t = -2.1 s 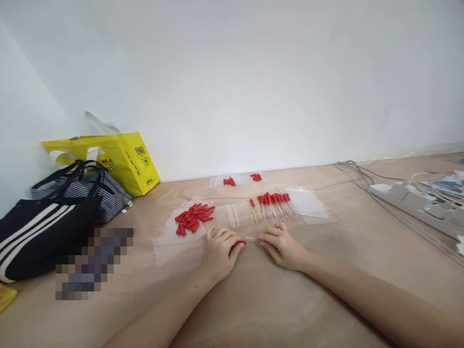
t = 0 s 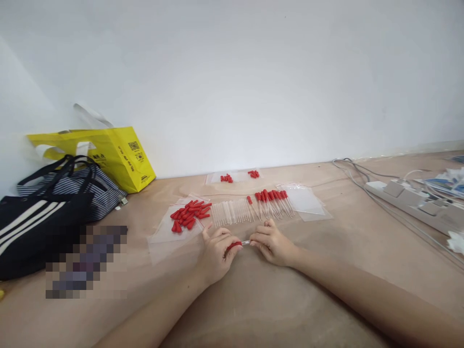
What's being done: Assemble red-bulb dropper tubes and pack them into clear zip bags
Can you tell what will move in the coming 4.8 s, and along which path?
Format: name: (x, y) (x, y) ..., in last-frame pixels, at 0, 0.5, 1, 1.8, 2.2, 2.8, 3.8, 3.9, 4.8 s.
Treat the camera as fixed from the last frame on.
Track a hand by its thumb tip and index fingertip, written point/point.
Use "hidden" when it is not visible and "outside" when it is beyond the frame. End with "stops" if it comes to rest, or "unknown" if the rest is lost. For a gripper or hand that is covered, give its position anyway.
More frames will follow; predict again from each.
red rubber bulb: (233, 246) (242, 209) (251, 198) hidden hidden hidden hidden hidden hidden
clear glass dropper tube: (249, 243) (253, 217) hidden hidden hidden hidden hidden hidden hidden
red rubber bulb: hidden hidden hidden (231, 242) (232, 242) (230, 236) (233, 245) (233, 243) (252, 198)
clear glass dropper tube: hidden hidden hidden hidden (250, 208) (247, 236) (248, 242) (248, 240) hidden
left hand: (239, 244)/(239, 248) (224, 230)/(220, 217) (195, 221)/(195, 217) (228, 244)/(230, 241) (233, 240)/(236, 242) (233, 236)/(235, 237) (239, 245)/(240, 247) (240, 244)/(239, 244) (200, 218)/(198, 216)
right hand: (253, 242)/(250, 245) (255, 220)/(253, 220) (256, 203)/(257, 203) (249, 209)/(252, 211) (256, 212)/(255, 213) (255, 240)/(245, 236) (253, 242)/(248, 246) (252, 240)/(246, 243) (258, 203)/(259, 201)

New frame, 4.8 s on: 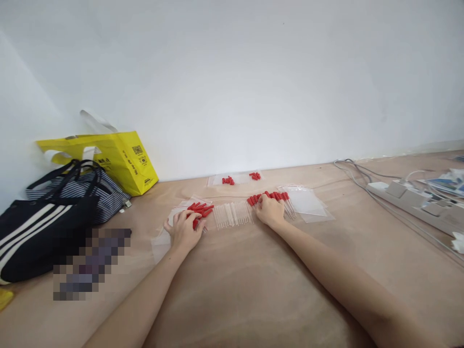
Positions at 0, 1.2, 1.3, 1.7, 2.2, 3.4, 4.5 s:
red rubber bulb: hidden (236, 241) (237, 239) (234, 235) (233, 235) (237, 244) (250, 200)
clear glass dropper tube: hidden (252, 209) (257, 219) (249, 236) (248, 237) (249, 243) hidden
left hand: (202, 220)/(201, 218) (236, 244)/(239, 235) (237, 242)/(240, 237) (234, 235)/(237, 237) (236, 236)/(239, 238) (240, 242)/(242, 243) (203, 211)/(204, 209)
right hand: (260, 205)/(261, 203) (255, 212)/(256, 214) (261, 221)/(261, 224) (257, 240)/(250, 239) (256, 241)/(248, 241) (253, 244)/(249, 243) (249, 208)/(253, 210)

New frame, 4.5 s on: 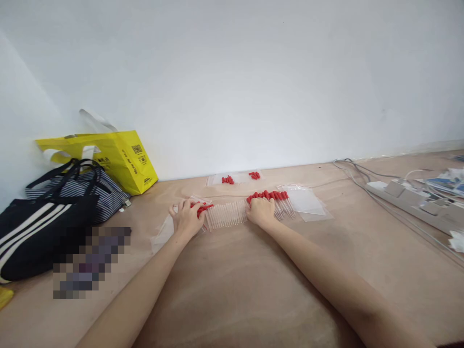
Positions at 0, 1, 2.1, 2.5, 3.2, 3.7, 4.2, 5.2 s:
red rubber bulb: hidden (226, 243) (230, 238) (228, 242) (231, 248) (231, 246) (230, 224) (249, 198)
left hand: (203, 210)/(203, 208) (225, 243)/(230, 239) (230, 240)/(235, 239) (232, 241)/(234, 244) (236, 248)/(237, 251) (236, 245)/(238, 248) (228, 236)/(227, 221) (191, 218)/(191, 214)
right hand: (249, 207)/(252, 209) (258, 239)/(263, 235) (254, 238)/(250, 240) (253, 244)/(248, 245) (252, 245)/(248, 249) (246, 243)/(245, 249) (249, 231)/(251, 235) (244, 210)/(249, 213)

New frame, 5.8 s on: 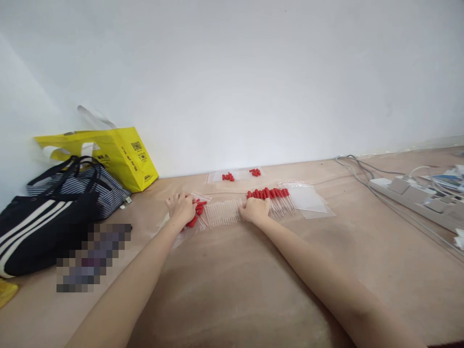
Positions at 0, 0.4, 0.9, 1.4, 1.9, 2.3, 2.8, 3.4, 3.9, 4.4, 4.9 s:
red rubber bulb: hidden (225, 230) (229, 236) (231, 230) (233, 233) (235, 239) (235, 237) (232, 241) (233, 244) (231, 240) (241, 206)
clear glass dropper tube: hidden (248, 221) (252, 229) (248, 228) (246, 233) (247, 237) (247, 236) (248, 237) (246, 240) (247, 236) (253, 215)
left hand: (195, 202)/(195, 205) (220, 231)/(220, 233) (229, 235)/(233, 237) (230, 232)/(235, 231) (234, 234)/(237, 236) (237, 240)/(239, 244) (236, 237)/(239, 239) (238, 240)/(240, 242) (240, 241)/(239, 248) (237, 241)/(238, 242) (219, 223)/(218, 212)
right hand: (244, 207)/(248, 210) (254, 224)/(258, 226) (257, 234)/(261, 230) (253, 230)/(252, 232) (251, 235)/(249, 239) (251, 238)/(250, 242) (251, 236)/(250, 239) (252, 236)/(250, 239) (248, 239)/(248, 247) (251, 237)/(249, 241) (255, 218)/(254, 221)

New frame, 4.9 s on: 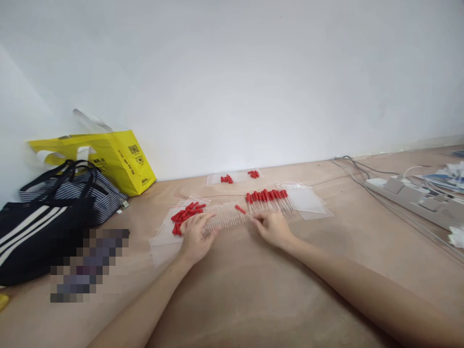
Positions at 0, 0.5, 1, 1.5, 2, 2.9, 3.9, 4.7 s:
red rubber bulb: (240, 209) (251, 197) hidden hidden hidden hidden hidden hidden
red rubber bulb: hidden hidden hidden (212, 222) (232, 241) (232, 240) (235, 243) (235, 244)
clear glass dropper tube: hidden hidden hidden hidden (252, 229) (248, 239) (246, 241) (246, 243)
left hand: (218, 226)/(217, 215) (190, 222)/(190, 217) (199, 214)/(196, 215) (211, 224)/(210, 225) (232, 242)/(235, 241) (237, 240)/(238, 244) (237, 243)/(235, 248) (237, 243)/(231, 252)
right hand: (254, 220)/(253, 224) (256, 203)/(257, 202) (243, 208)/(246, 209) (241, 207)/(245, 210) (263, 233)/(254, 233) (255, 240)/(249, 243) (252, 239)/(250, 244) (257, 241)/(251, 246)

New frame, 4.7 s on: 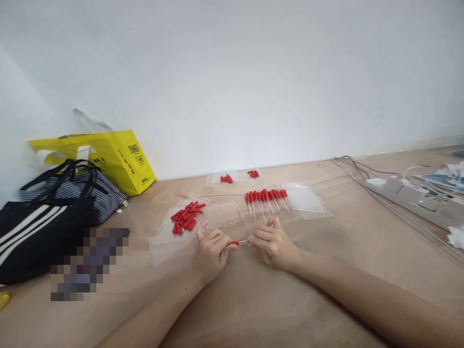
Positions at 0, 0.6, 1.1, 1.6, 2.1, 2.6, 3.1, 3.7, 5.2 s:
red rubber bulb: (234, 244) (231, 246) (230, 242) (243, 203) (250, 198) hidden hidden hidden hidden
clear glass dropper tube: (246, 243) (246, 244) (245, 241) (255, 211) hidden hidden hidden hidden hidden
clear glass dropper tube: hidden hidden hidden hidden hidden hidden (251, 217) (249, 236) (248, 244)
left hand: (236, 243)/(231, 251) (236, 246)/(234, 252) (235, 243)/(235, 243) (222, 229)/(218, 216) (196, 223)/(191, 220) (192, 224)/(187, 227) (229, 243)/(229, 242) (235, 237)/(235, 239) (241, 247)/(242, 251)
right hand: (256, 241)/(251, 246) (252, 243)/(249, 247) (249, 241)/(247, 244) (255, 212)/(255, 218) (258, 202)/(259, 201) (241, 211)/(243, 211) (260, 220)/(257, 223) (261, 237)/(253, 237) (255, 243)/(249, 248)

